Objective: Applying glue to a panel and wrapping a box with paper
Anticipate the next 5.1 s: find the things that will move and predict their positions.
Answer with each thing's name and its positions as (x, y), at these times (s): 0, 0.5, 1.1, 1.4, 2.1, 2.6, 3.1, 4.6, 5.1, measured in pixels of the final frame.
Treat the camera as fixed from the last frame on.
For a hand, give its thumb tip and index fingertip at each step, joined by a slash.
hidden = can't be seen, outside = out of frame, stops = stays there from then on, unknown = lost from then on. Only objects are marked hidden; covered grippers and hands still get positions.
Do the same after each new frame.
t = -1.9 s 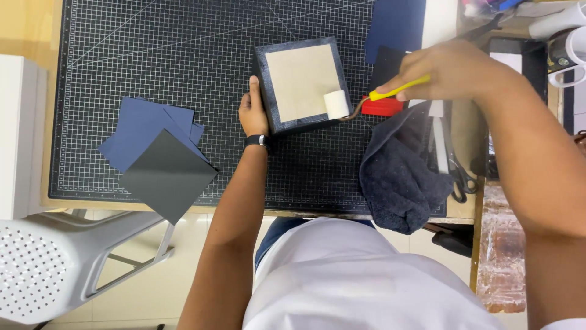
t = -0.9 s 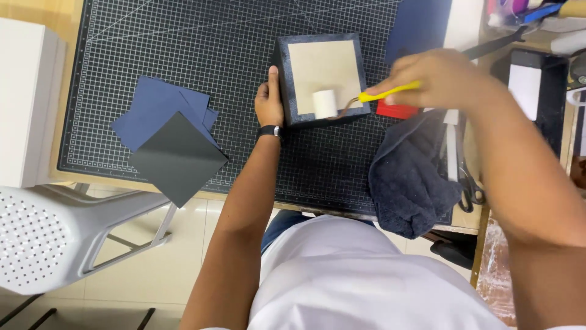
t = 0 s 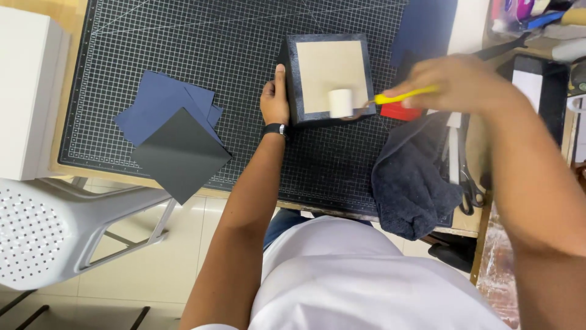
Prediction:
yellow-handled glue roller: (381, 99) (381, 98) (338, 102) (357, 101) (307, 97) (295, 89) (298, 94) (344, 82) (361, 43)
right hand: (406, 104)/(386, 93) (411, 101)/(392, 91) (374, 105)/(352, 96) (388, 117)/(373, 97) (342, 107)/(336, 96) (334, 93)/(326, 83) (341, 96)/(336, 91) (375, 90)/(369, 88) (378, 57)/(370, 48)

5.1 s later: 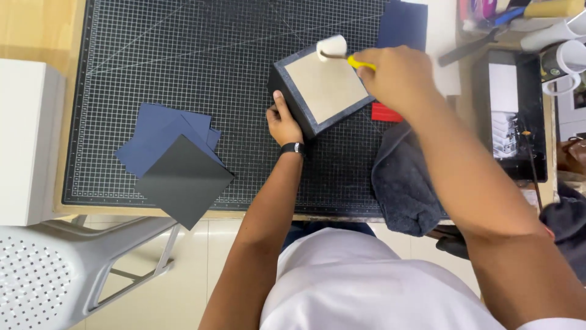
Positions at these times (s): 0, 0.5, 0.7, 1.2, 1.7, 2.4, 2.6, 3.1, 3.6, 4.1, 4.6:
black box with beige panel: (324, 88) (327, 89) (325, 89) (312, 98) (287, 131) stops
yellow-handled glue roller: (353, 60) (376, 68) (427, 113) (556, 151) (525, 163) (513, 164) (508, 165) (493, 166) stops
black square paper sheet: (185, 181) (185, 181) (185, 181) (185, 181) (185, 181) (163, 187) (204, 211) (259, 125) (298, 77) (291, 83) (291, 84)
left hand: (276, 95)/(287, 108) (276, 95)/(287, 110) (275, 95)/(286, 110) (250, 90)/(257, 104) (131, 157)/(138, 147) (156, 222)/(147, 224) (148, 219)/(147, 222) (218, 143)/(208, 137) (249, 113)/(245, 105) (249, 119)/(242, 111) (250, 120)/(245, 110)
right hand: (364, 67)/(355, 59) (372, 75)/(361, 63) (418, 116)/(402, 104) (540, 158)/(544, 144) (532, 135)/(529, 139) (247, 207)/(238, 201) (232, 183)/(220, 132) (294, 120)/(295, 107) (329, 106)/(342, 113) (323, 110)/(336, 108) (325, 110)/(335, 109)

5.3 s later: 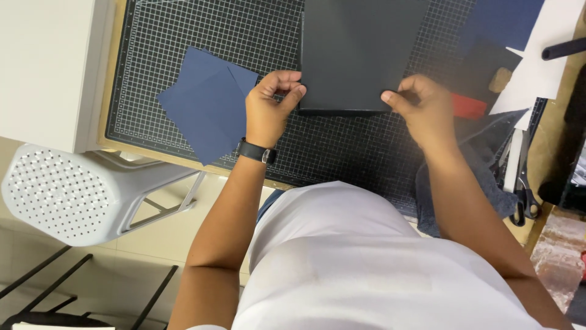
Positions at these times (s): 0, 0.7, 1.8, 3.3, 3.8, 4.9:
black square paper sheet: (359, 53) (354, 54) (357, 56) (346, 60) stops
left hand: (303, 88)/(299, 76) (301, 87)/(298, 76) (303, 89)/(298, 77) (308, 80)/(291, 50) (320, 23)/(309, 3) (313, 19)/outside
right hand: (388, 93)/(395, 92) (384, 94)/(393, 87) (386, 95)/(395, 88) (382, 98)/(397, 73) (376, 92)/(396, 62) (374, 91)/(395, 59)

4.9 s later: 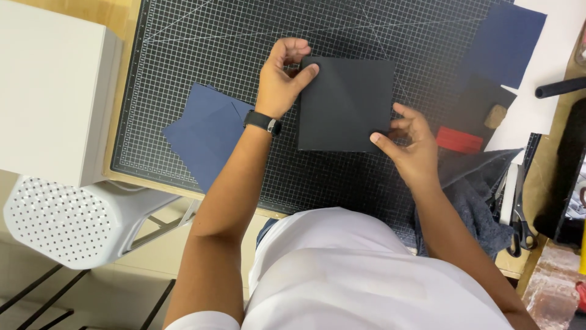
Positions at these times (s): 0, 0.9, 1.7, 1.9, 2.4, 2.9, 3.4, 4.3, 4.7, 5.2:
dark gray towel: (470, 204) (470, 204) (470, 204) (470, 204) (470, 204) (470, 204) (470, 204) (469, 212) (468, 217) (400, 202)
left hand: (315, 68)/(306, 46) (314, 56)/(303, 58) (312, 94)/(298, 73) (313, 100)/(299, 76) (309, 96)/(289, 68) (335, 75)/(299, 38) (311, 70)/(315, 28) (376, 140)/(399, 112) (360, 135)/(374, 90) (355, 114)/(360, 69)
right hand: (374, 135)/(394, 106) (355, 132)/(364, 114) (354, 132)/(352, 118) (353, 133)/(349, 115) (352, 132)/(347, 112) (353, 133)/(342, 105) (350, 136)/(359, 83) (433, 166)/(454, 166) (481, 194)/(487, 195) (338, 154)/(337, 149)

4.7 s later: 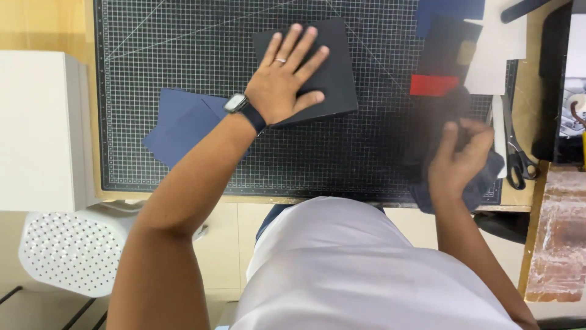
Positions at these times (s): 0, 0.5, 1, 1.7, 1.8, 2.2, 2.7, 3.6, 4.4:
black box with beige panel: (305, 74) (304, 77) (305, 74) (304, 75) (304, 73) (305, 72) (305, 72) (316, 107) (316, 106)
black square paper sheet: (305, 71) (304, 73) (306, 70) (304, 71) (304, 71) (304, 71) (304, 71) (316, 106) (316, 105)
dark gray towel: (453, 154) (371, 154) (349, 157) (362, 145) (362, 141) (375, 123) (370, 139) (379, 143) (379, 124)
left hand: (325, 96)/(327, 48) (316, 77)/(309, 29) (315, 73)/(310, 27) (336, 42)/(317, 5) (335, 43)/(316, 8) (333, 43)/(317, 11) (335, 43)/(317, 12) (331, 77)/(320, 37) (325, 60)/(324, 26)
right hand: (456, 125)/(463, 124) (304, 116)/(302, 113) (280, 123)/(278, 113) (350, 101)/(354, 96) (351, 96)/(356, 91) (351, 29)/(353, 26) (358, 105)/(362, 100) (369, 94)/(374, 91) (375, 37)/(380, 34)

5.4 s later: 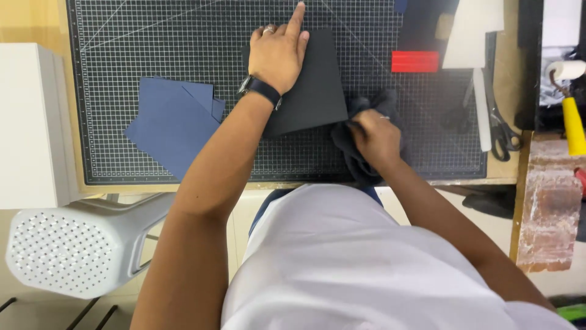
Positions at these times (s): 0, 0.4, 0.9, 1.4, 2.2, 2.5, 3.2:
black box with beige panel: (298, 83) (301, 85) (293, 64) (286, 65) (286, 65) (284, 63) (275, 99)
black square paper sheet: (298, 80) (301, 82) (293, 59) (287, 61) (286, 61) (284, 59) (275, 98)
dark gray towel: (363, 142) (378, 139) (389, 129) (376, 115) (362, 119) (367, 118) (363, 104)
left hand: (305, 34)/(300, 4) (306, 34)/(301, 4) (288, 8)/outside (297, 20)/outside (296, 24)/outside (297, 21)/outside (274, 67)/(237, 35)
right hand: (354, 126)/(353, 123) (391, 108)/(402, 102) (388, 142)/(416, 147) (335, 115)/(339, 108) (333, 101)/(339, 95) (346, 89)/(353, 77) (332, 87)/(332, 77)

